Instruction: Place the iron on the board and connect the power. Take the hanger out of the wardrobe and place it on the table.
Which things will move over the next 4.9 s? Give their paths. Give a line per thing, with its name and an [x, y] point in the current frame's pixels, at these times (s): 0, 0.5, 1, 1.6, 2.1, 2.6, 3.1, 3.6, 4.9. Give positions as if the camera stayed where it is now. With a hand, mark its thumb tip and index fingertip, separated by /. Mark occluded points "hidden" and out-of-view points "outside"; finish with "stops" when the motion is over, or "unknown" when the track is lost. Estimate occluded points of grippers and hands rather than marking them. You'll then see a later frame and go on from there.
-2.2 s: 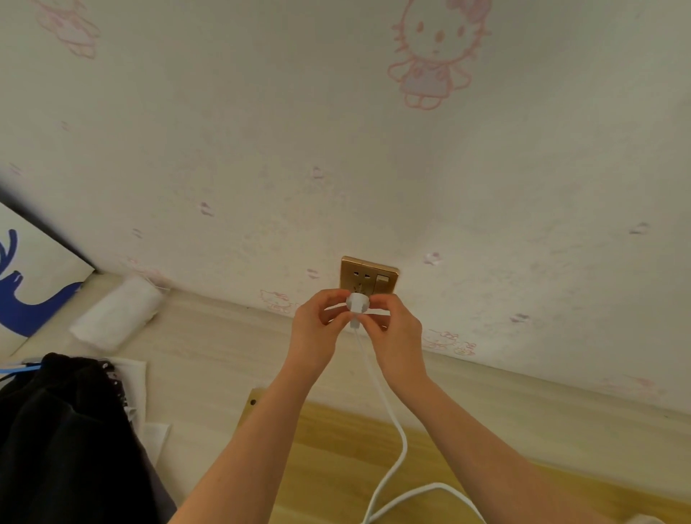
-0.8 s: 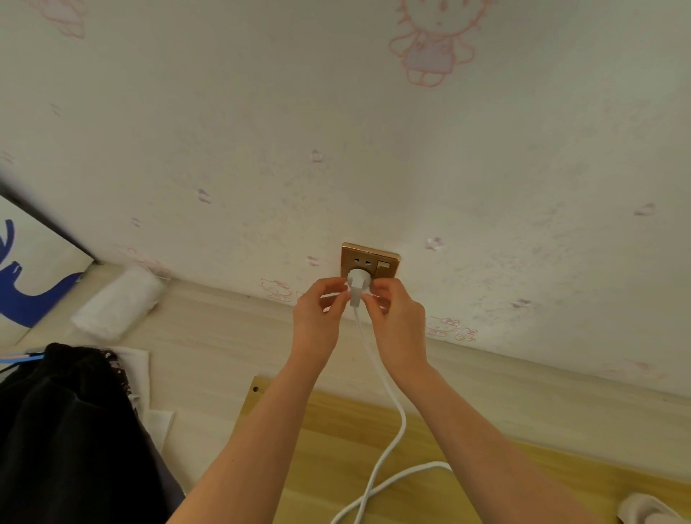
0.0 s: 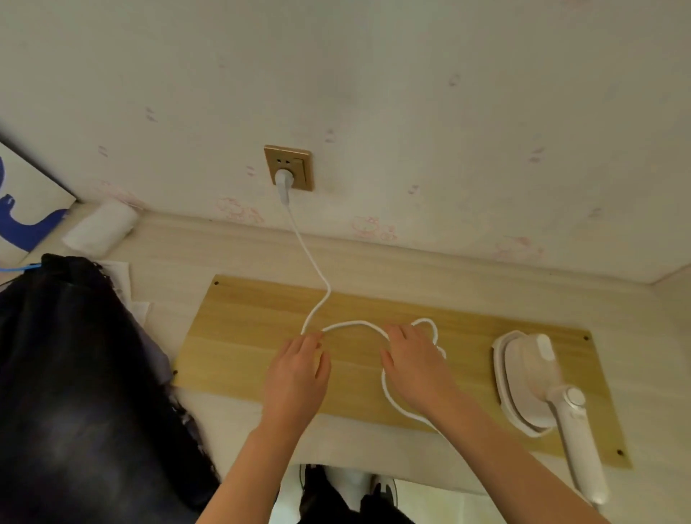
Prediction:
left hand: [325, 354]/[324, 337] [373, 453]/[374, 427] outside outside unknown
right hand: [384, 341]/[383, 324] [430, 450]/[429, 422] outside outside unknown

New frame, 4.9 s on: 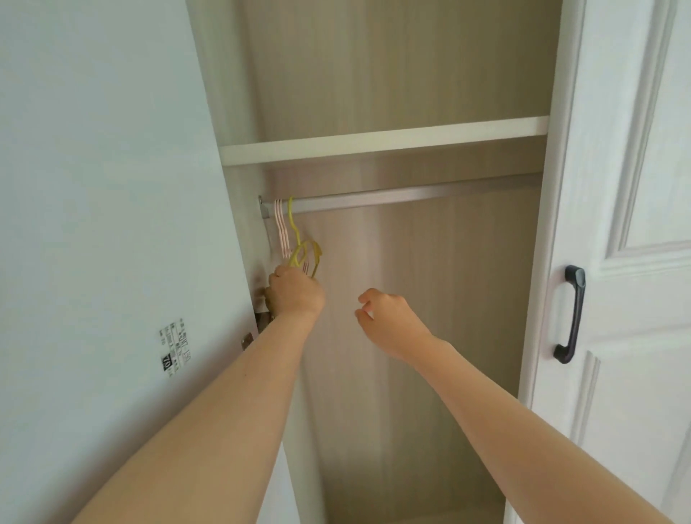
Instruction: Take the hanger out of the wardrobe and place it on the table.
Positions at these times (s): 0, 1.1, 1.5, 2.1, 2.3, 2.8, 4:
bunch of pink and yellow hangers: [296, 265] [312, 273] [315, 261] [343, 307] [362, 372] outside hidden
left hand: [304, 279]/[284, 277] [306, 283]/[308, 283] [310, 274]/[313, 272] [335, 307]/[342, 305] [350, 360]/[359, 359] outside unknown
right hand: [360, 308]/[361, 299] [326, 282]/[322, 292] [343, 267]/[336, 272] [380, 302]/[369, 306] [404, 353]/[388, 354] outside unknown

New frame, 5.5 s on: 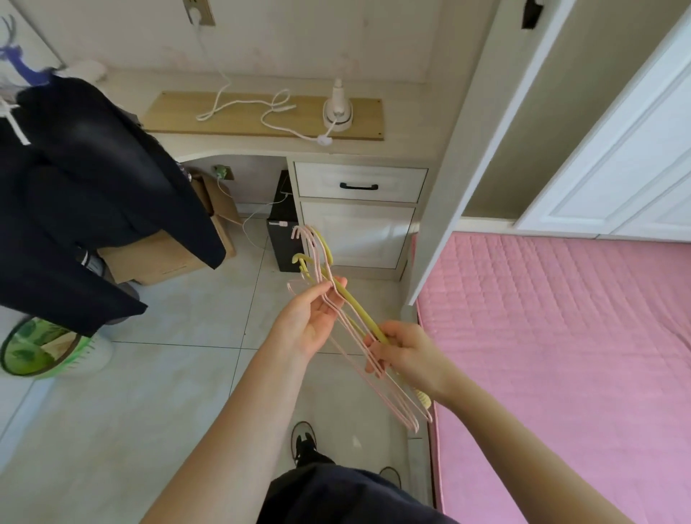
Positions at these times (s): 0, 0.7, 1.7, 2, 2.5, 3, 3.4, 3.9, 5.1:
bunch of pink and yellow hangers: [351, 319] [307, 267] [373, 169] [381, 140] [381, 99] [397, 90] [413, 82] [414, 103] [413, 122]
left hand: [333, 283]/[338, 278] [300, 243]/[301, 236] [368, 148]/[377, 144] [378, 112]/[382, 111] [382, 46]/[388, 40] [400, 19]/[405, 28] [393, 44]/[396, 46] [383, 85]/[383, 84] [370, 114]/[370, 120]
right hand: [370, 345]/[369, 354] [314, 263]/[308, 263] [365, 159]/[361, 161] [372, 128]/[368, 129] [374, 100]/[367, 103] [389, 91]/[382, 94] [407, 97]/[399, 101] [409, 112]/[406, 120] [404, 131]/[404, 129]

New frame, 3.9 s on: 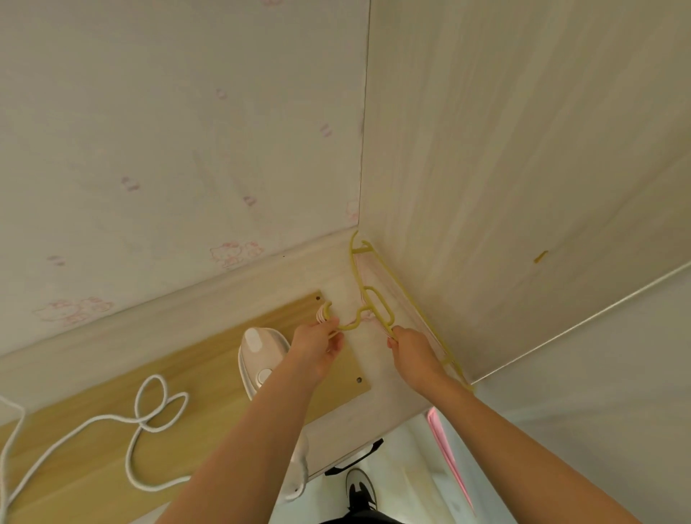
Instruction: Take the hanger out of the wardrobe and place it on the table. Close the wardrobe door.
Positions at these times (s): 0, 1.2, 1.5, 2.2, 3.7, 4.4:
bunch of pink and yellow hangers: [389, 308] [389, 317] [387, 317] [398, 337] stops
white wardrobe door with black handle: [615, 405] [615, 405] [615, 405] [615, 405] outside outside
left hand: [340, 324]/[340, 325] [327, 349]/[327, 351] [338, 357]/[326, 341] [405, 480]/[414, 440] outside outside
right hand: [395, 337]/[393, 346] [394, 357]/[387, 344] [397, 365]/[393, 341] [464, 507]/[473, 467] outside outside

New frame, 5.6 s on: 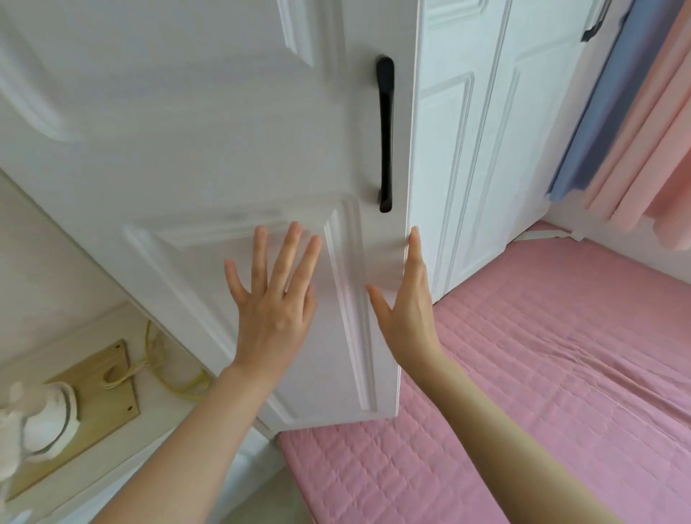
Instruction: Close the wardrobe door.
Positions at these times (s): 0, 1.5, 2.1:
white wardrobe door with black handle: [254, 173] [199, 155] [209, 159]
left hand: [301, 280]/[308, 235] [284, 226]/[283, 193] [255, 259]/[272, 214]
right hand: [371, 283]/[415, 228] [306, 226]/[326, 190] [307, 256]/[322, 205]

